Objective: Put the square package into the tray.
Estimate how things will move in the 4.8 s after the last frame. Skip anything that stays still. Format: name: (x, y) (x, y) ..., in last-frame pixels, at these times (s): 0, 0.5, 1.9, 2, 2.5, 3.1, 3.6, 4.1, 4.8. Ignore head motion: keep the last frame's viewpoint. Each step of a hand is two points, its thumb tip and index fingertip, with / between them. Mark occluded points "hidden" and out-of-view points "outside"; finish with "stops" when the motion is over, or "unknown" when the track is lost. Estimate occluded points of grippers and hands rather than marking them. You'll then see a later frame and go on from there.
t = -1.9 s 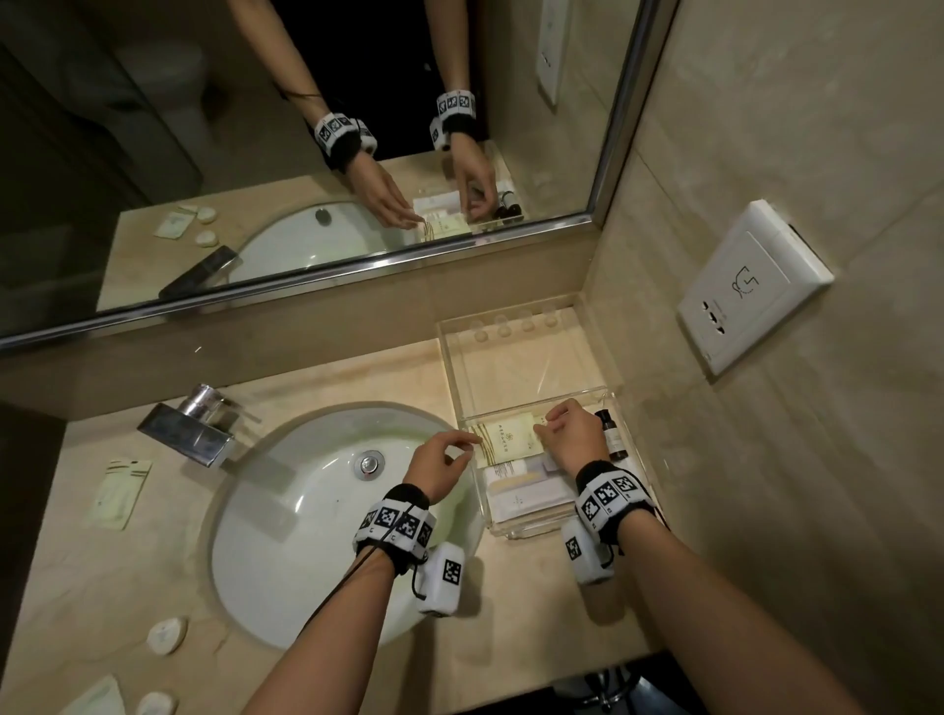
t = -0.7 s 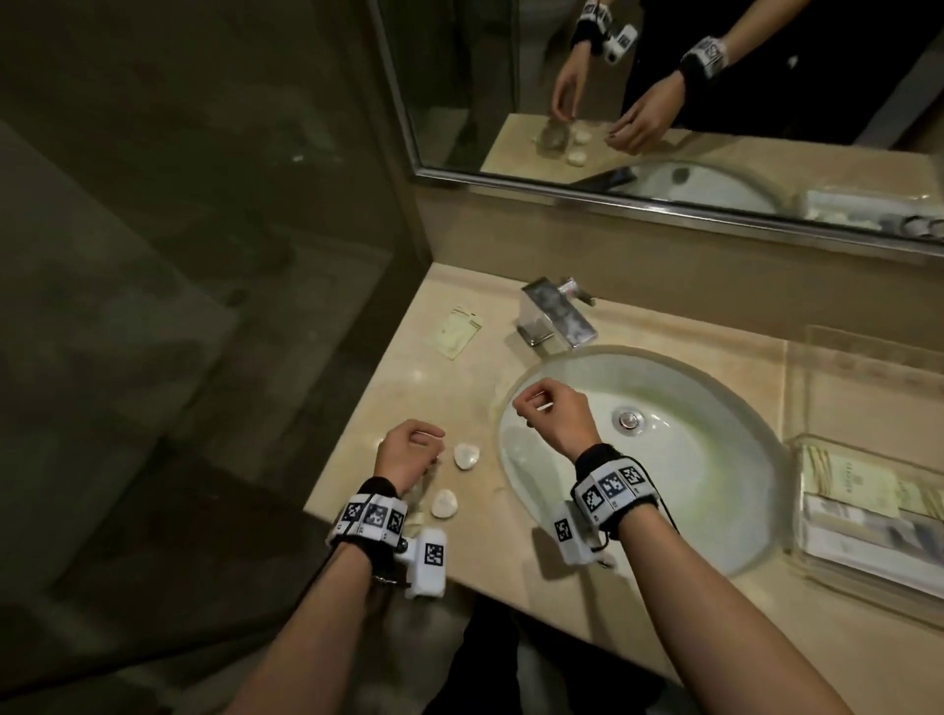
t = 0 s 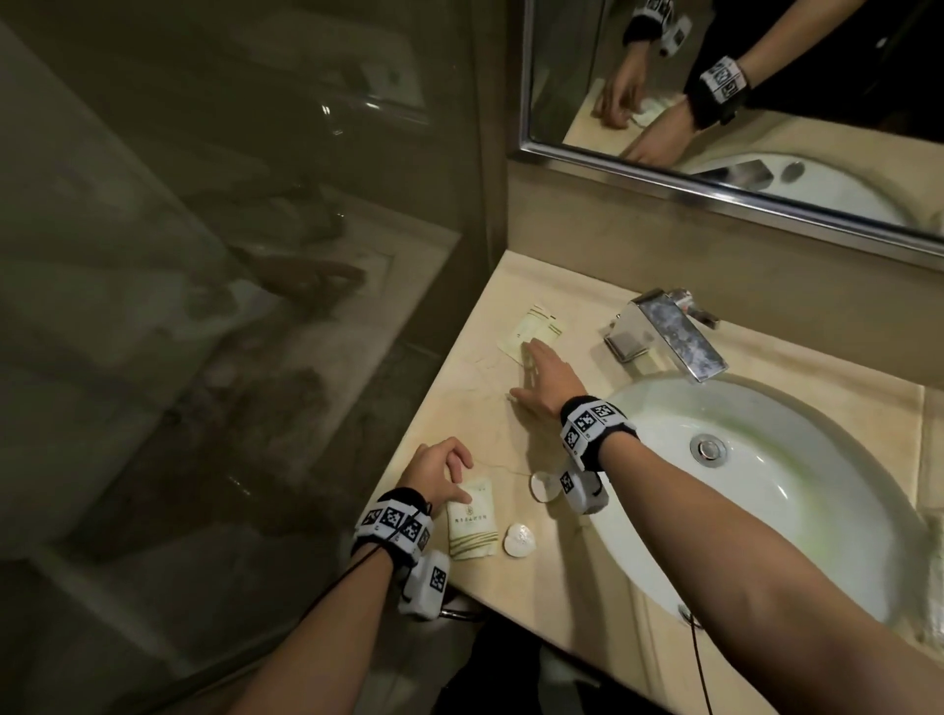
pale yellow square packet: (533, 335) (541, 381) outside outside outside outside outside outside outside
pale yellow square packet: (472, 517) (473, 496) (865, 466) (926, 480) outside outside outside outside outside
left hand: (467, 506)/(468, 471) (466, 466)/(467, 460) (891, 450)/(875, 420) outside/(935, 439) outside outside outside outside outside
right hand: (510, 391)/(528, 344) (557, 406)/(549, 383) outside outside outside outside outside outside outside

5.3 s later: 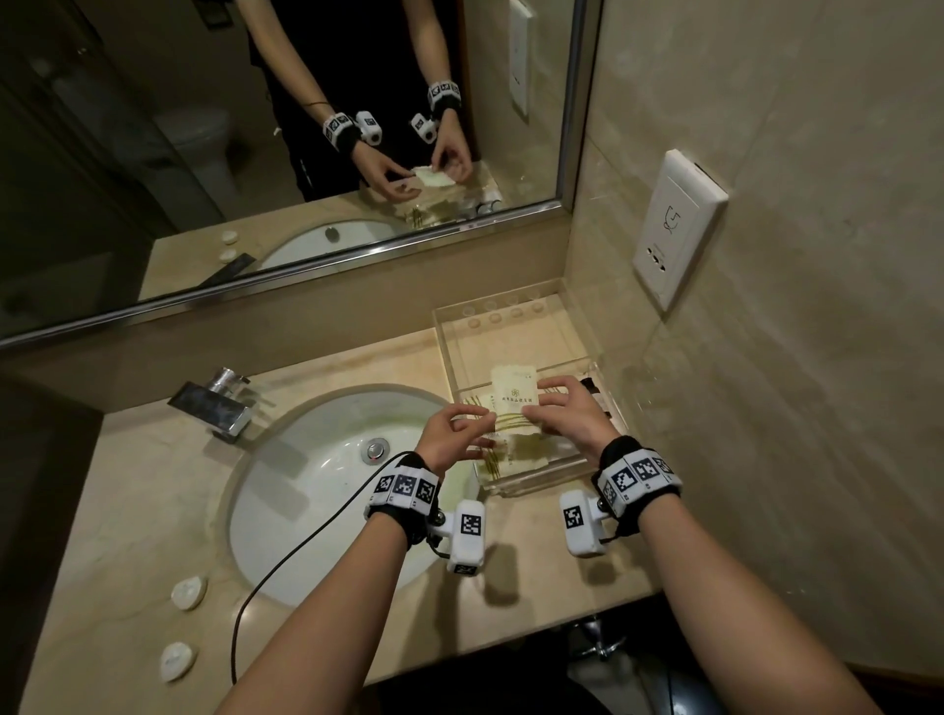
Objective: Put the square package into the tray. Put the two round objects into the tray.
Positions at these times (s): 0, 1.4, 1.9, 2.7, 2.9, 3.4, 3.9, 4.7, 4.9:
pale yellow square packet: (515, 398) (514, 455) (509, 454) (520, 456) stops
small round white soap: (187, 593) (187, 593) (187, 593) (187, 593) (187, 593) (187, 590) (320, 475) (571, 401) (569, 400)
small round white soap: (175, 660) (175, 660) (175, 660) (175, 660) (175, 660) (172, 653) (285, 521) (488, 412) (485, 402)
left hand: (492, 416)/(486, 414) (486, 472)/(501, 456) (486, 479)/(502, 465) (187, 606)/(196, 593) (152, 660)/(139, 642) (170, 683)/(167, 641) (285, 548)/(283, 513) (496, 429)/(486, 405) (494, 415)/(487, 393)
right hand: (526, 411)/(539, 388) (533, 451)/(540, 442) (518, 470)/(520, 442) (237, 533)/(237, 531) (183, 586)/(180, 576) (183, 615)/(175, 587) (307, 502)/(305, 468) (552, 414)/(567, 392) (550, 410)/(567, 392)

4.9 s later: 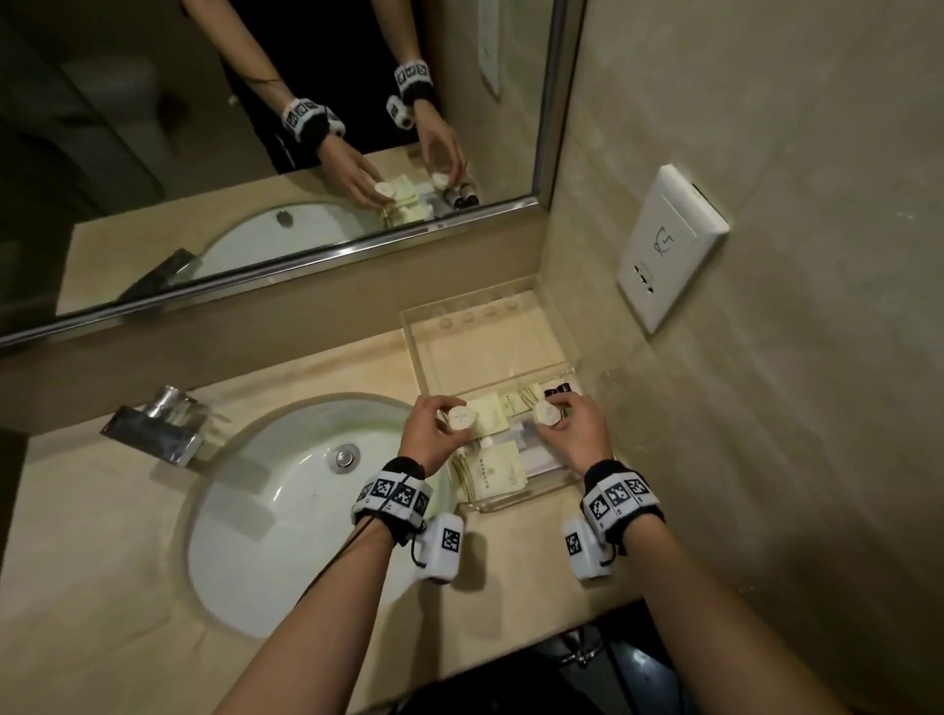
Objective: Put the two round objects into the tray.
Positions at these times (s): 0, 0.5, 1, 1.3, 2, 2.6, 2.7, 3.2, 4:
small round white soap: (547, 413) (512, 399) (513, 390) (541, 391) (533, 390) stops
small round white soap: (460, 419) (454, 402) (493, 399) (516, 398) stops
left hand: (470, 435)/(462, 410) (459, 417)/(454, 390) (504, 404)/(515, 375) (505, 407)/(523, 398) (501, 420)/(519, 394) (495, 416)/(508, 395) (491, 416)/(504, 395) (467, 444)/(478, 416) (475, 498)/(465, 464)
right hand: (528, 425)/(545, 404) (520, 413)/(514, 393) (510, 393)/(517, 385) (542, 391)/(555, 387) (537, 408)/(541, 389) (550, 418)/(552, 392) (552, 418)/(553, 390) (499, 461)/(511, 431) (500, 482)/(511, 451)

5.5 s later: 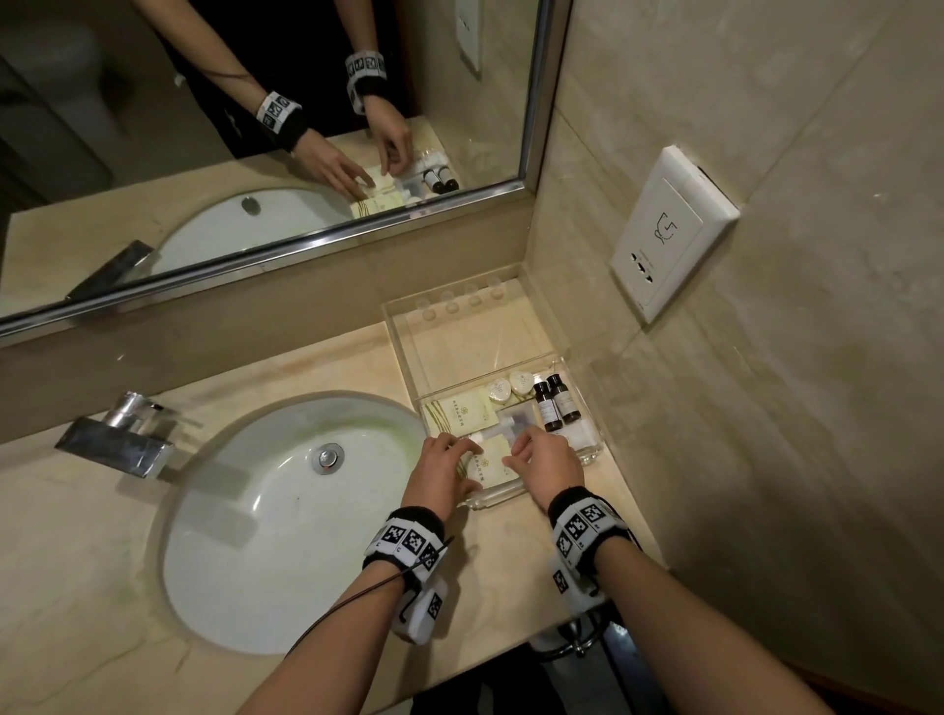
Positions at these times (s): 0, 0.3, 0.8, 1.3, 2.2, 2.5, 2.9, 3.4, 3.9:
clear acrylic toiletry tray: (510, 429) (510, 429) (510, 429) (511, 431) (509, 422) (503, 408) (495, 388) (487, 369) (485, 363)
left hand: (477, 483)/(480, 451) (467, 480)/(478, 452) (455, 471)/(434, 459) (458, 479)/(437, 475) (438, 454)/(442, 458) (433, 439)/(439, 441) (436, 421)/(433, 418) (447, 408)/(421, 414) (445, 402)/(422, 414)
right hand: (504, 459)/(514, 455) (504, 463)/(514, 454) (553, 453)/(566, 456) (554, 466)/(559, 475) (557, 454)/(562, 451) (550, 443)/(553, 438) (536, 421)/(540, 417) (485, 396)/(540, 400) (479, 394)/(550, 393)

